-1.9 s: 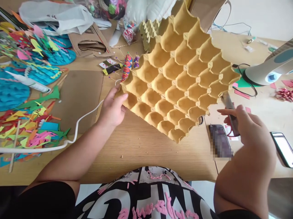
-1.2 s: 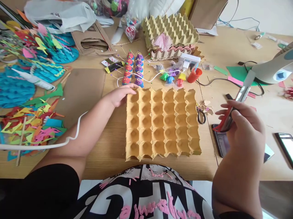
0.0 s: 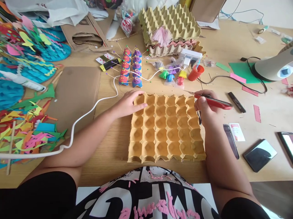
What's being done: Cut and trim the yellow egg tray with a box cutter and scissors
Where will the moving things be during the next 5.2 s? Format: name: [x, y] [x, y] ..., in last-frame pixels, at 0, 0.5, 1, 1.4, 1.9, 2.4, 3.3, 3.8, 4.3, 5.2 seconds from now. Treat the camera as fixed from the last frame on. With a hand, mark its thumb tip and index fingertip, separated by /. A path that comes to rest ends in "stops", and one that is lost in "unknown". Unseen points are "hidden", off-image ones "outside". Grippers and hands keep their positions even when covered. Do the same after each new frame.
red box cutter: [212, 101] [231, 100] [193, 100] [177, 97] [169, 110] [164, 111] [164, 105] [172, 105] [163, 115] [167, 113]
left hand: [146, 104]/[145, 94] [147, 107]/[147, 94] [151, 103]/[153, 96] [152, 106]/[153, 98] stops
right hand: [199, 96]/[196, 94] [218, 88]/[215, 93] [176, 94]/[180, 92] [164, 90]/[168, 94] [160, 104]/[163, 102] [158, 104]/[161, 107] [155, 101]/[161, 98] [161, 99]/[164, 98] [158, 105]/[159, 107] [160, 103]/[161, 103]

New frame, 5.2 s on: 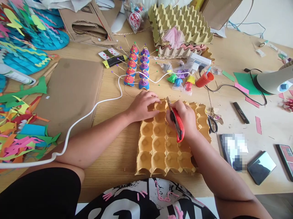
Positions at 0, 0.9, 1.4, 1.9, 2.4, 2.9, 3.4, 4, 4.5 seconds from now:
red box cutter: [177, 122] [176, 118] [177, 120] [176, 120] [174, 118] [169, 124] [173, 118] [180, 125] [179, 123]
right hand: [169, 110]/[171, 110] [168, 110]/[169, 105] [165, 112]/[167, 105] [168, 111]/[170, 112] [167, 110]/[168, 110] [164, 112]/[166, 115] [168, 110]/[167, 109] [169, 113]/[171, 112] [169, 113]/[172, 112]

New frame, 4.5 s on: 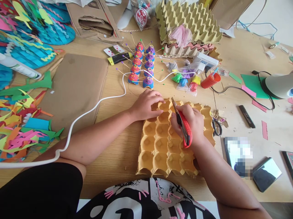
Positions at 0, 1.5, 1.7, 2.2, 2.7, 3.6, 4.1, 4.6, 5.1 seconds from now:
red box cutter: [183, 125] [181, 126] [182, 126] [183, 127] [190, 128] [179, 122] [181, 123] stops

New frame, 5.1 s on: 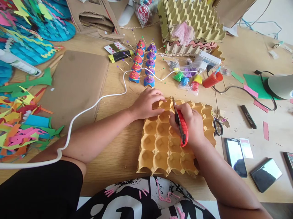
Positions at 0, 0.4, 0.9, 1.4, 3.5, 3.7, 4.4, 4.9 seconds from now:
red box cutter: [181, 124] [184, 123] [181, 124] [181, 123] [193, 168] [208, 142] [184, 122] [185, 122]
right hand: [176, 112]/[176, 111] [175, 112]/[177, 110] [178, 112]/[176, 112] [176, 113]/[175, 112] [179, 155]/[182, 142] [186, 118]/[189, 113] [176, 112]/[178, 112] [179, 111]/[178, 111]

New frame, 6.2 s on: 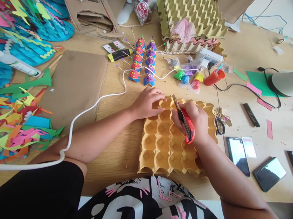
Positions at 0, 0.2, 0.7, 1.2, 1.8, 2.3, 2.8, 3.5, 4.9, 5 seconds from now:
red box cutter: [185, 122] [183, 118] [182, 118] [182, 117] [183, 120] [181, 116] [181, 116] [182, 120] [183, 117] [184, 122]

